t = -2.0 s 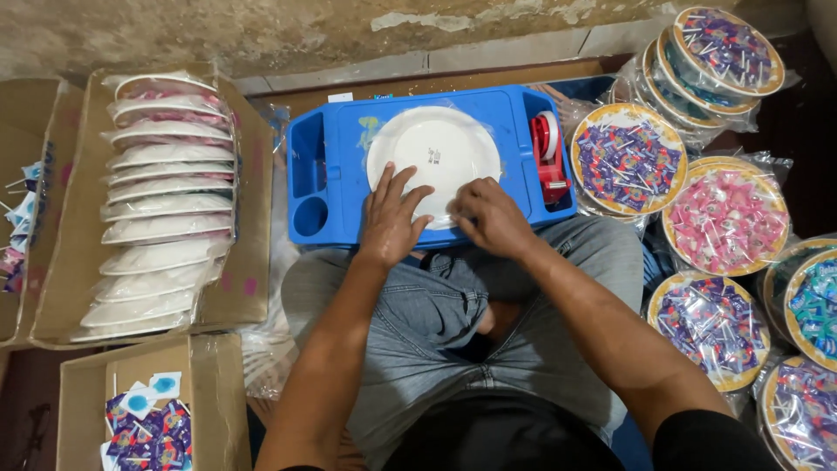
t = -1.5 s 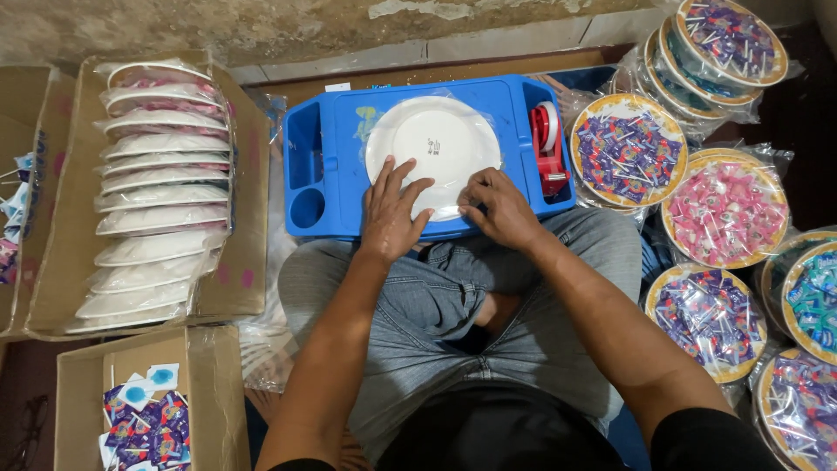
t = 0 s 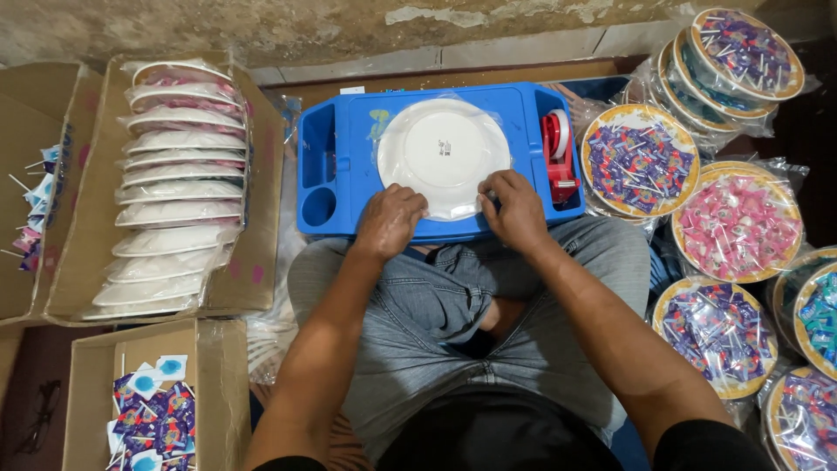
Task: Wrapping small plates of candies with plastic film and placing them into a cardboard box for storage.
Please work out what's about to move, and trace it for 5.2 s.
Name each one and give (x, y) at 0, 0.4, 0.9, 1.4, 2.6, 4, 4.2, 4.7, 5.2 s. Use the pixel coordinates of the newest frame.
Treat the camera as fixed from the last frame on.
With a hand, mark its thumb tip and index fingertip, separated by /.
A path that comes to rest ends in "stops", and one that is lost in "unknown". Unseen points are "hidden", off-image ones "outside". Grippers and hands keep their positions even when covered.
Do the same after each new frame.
left hand: (425, 209)/(421, 212) (447, 218)/(450, 200) (443, 203)/(430, 211) (446, 201)/(447, 182) (452, 197)/(438, 182) stops
right hand: (483, 198)/(483, 193) (460, 216)/(462, 211) (460, 210)/(465, 211) (461, 208)/(473, 202) (568, 167)/(568, 171) (584, 173)/(592, 175) (518, 186)/(515, 187) (464, 198)/(465, 197) (458, 201)/(463, 191)

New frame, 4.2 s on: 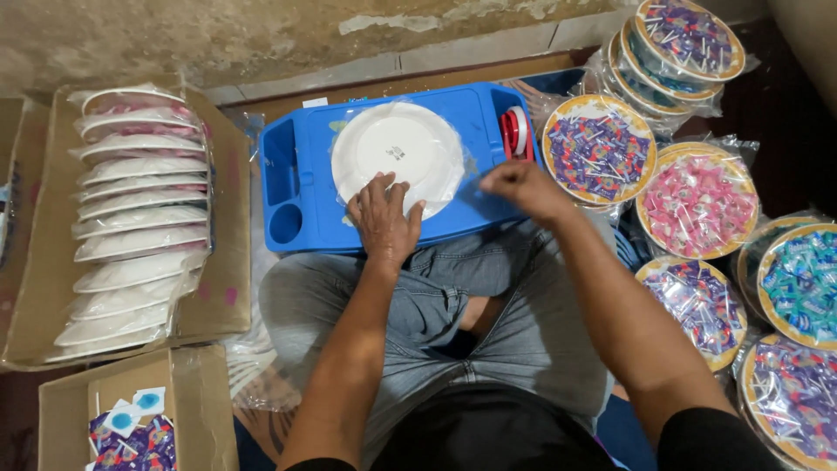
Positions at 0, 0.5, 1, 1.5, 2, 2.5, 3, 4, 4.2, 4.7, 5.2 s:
left hand: (424, 204)/(408, 190) (422, 205)/(407, 190) (423, 205)/(407, 191) (427, 209)/(406, 191) (428, 212)/(405, 195) (423, 210)/(405, 197) (422, 208)/(406, 197) (425, 198)/(406, 199) (426, 196)/(407, 198) (416, 202)/(403, 177) (312, 173)/(320, 178)
right hand: (485, 191)/(482, 192) (434, 206)/(436, 205) (429, 210)/(433, 200) (430, 208)/(441, 190) (433, 205)/(443, 194) (423, 197)/(443, 194) (421, 195)/(446, 194) (432, 214)/(445, 200) (433, 215)/(446, 199) (439, 205)/(450, 197) (452, 180)/(463, 160)

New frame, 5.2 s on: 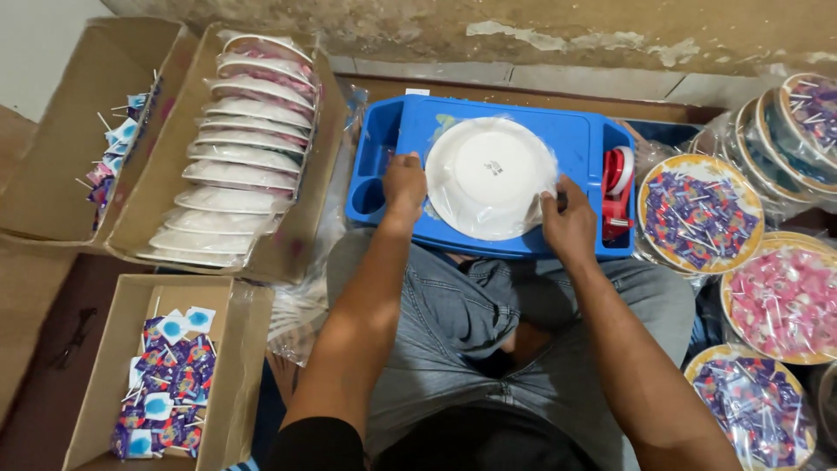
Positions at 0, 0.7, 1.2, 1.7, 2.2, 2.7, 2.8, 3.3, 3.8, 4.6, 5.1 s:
white candy plate wrapped in plastic: (490, 178) (471, 183) (329, 179) (169, 238) (197, 195) (209, 183) (209, 182) (225, 189) (237, 199) (248, 205) (248, 205)
left hand: (412, 153)/(416, 160) (409, 172)/(410, 168) (258, 182)/(256, 178) (84, 258)/(86, 259) (137, 190)/(148, 198) (125, 180)/(159, 187) (140, 174)/(143, 180) (212, 184)/(179, 179) (219, 180)/(188, 174) (494, 183)/(490, 158) (506, 187)/(506, 167)
right hand: (546, 196)/(562, 179) (530, 187)/(536, 171) (360, 187)/(358, 158) (212, 265)/(187, 218) (222, 212)/(198, 189) (247, 188)/(219, 177) (257, 183)/(227, 173) (270, 201)/(244, 185) (348, 177)/(333, 161) (489, 223)/(496, 184) (601, 229)/(601, 206)

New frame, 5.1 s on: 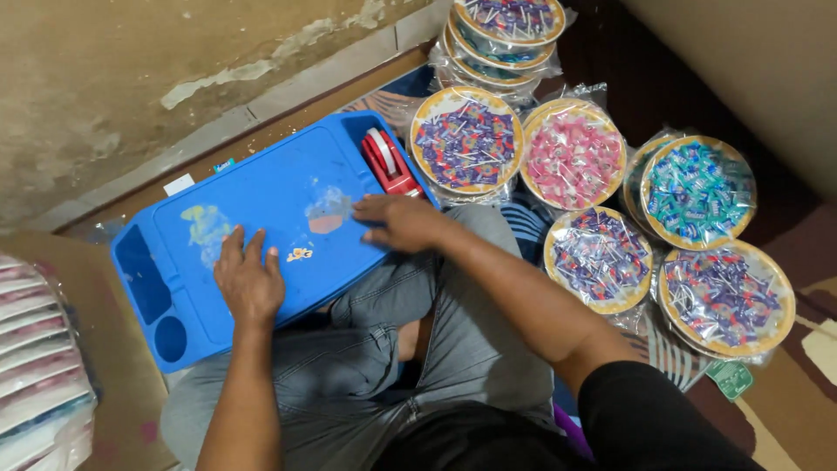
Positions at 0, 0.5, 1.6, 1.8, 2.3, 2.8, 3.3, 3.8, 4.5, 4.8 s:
orange-rimmed plate of purple candies in plastic: (467, 140) (467, 140) (384, 116) (307, 157) (315, 198) (313, 222) stops
left hand: (274, 253)/(262, 234) (452, 162)/(451, 169) (339, 195)/(311, 175) (271, 254)/(234, 222) (202, 302)/(195, 266) (221, 316)/(231, 266) (215, 295)/(217, 251) (230, 289)/(235, 264) (217, 292)/(214, 257) (214, 304)/(210, 259)
right hand: (365, 239)/(355, 217) (544, 139)/(555, 136) (439, 171)/(438, 118) (360, 199)/(346, 159) (345, 196)/(335, 203) (341, 209)/(309, 205) (326, 212)/(319, 200) (314, 210)/(285, 197) (347, 221)/(318, 209) (352, 241)/(323, 226)

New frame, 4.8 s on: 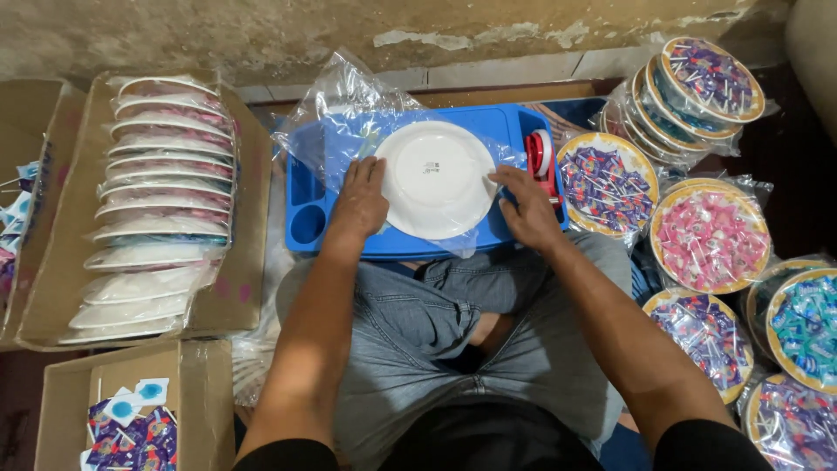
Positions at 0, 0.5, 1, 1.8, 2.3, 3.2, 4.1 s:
left hand: (369, 199)/(380, 162) (407, 209)/(424, 197) (419, 222)/(426, 203) (435, 216)/(437, 199) stops
right hand: (504, 203)/(490, 178) (471, 260)/(463, 244) (448, 211)/(457, 213) (447, 204)/(459, 204) (451, 199)/(464, 191) (561, 158)/(562, 164) (554, 207)/(559, 211)

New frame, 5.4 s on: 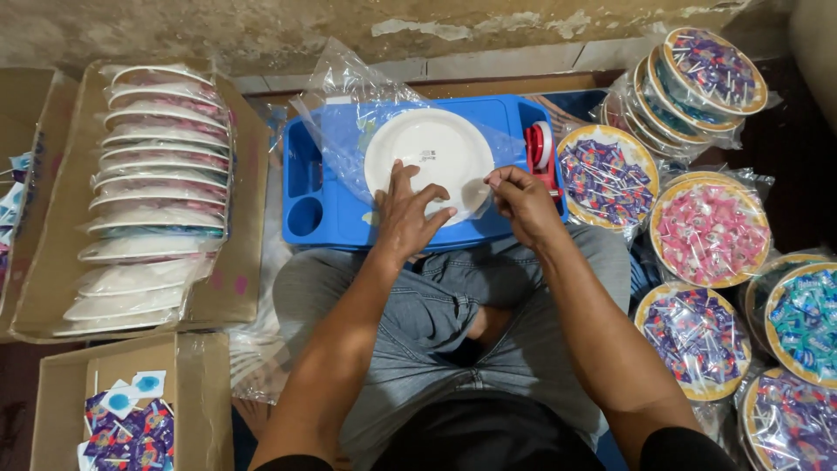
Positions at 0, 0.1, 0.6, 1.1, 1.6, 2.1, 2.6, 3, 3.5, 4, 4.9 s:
left hand: (453, 208)/(444, 199) (448, 197)/(442, 200) (451, 245)/(447, 217) (441, 198)/(430, 203) (440, 198)/(443, 188) (441, 199)/(445, 190) (438, 195)/(445, 188) (439, 197)/(433, 175) (438, 198)/(432, 175) (419, 178)/(411, 155) (423, 203)/(406, 166)
right hand: (493, 181)/(489, 178) (497, 180)/(493, 177) (512, 176)/(505, 172) (509, 180)/(499, 175) (493, 182)/(483, 176) (469, 202)/(453, 190) (450, 194)/(455, 188) (446, 190)/(449, 187) (502, 149)/(528, 124) (508, 146)/(512, 143) (465, 131)/(460, 126)

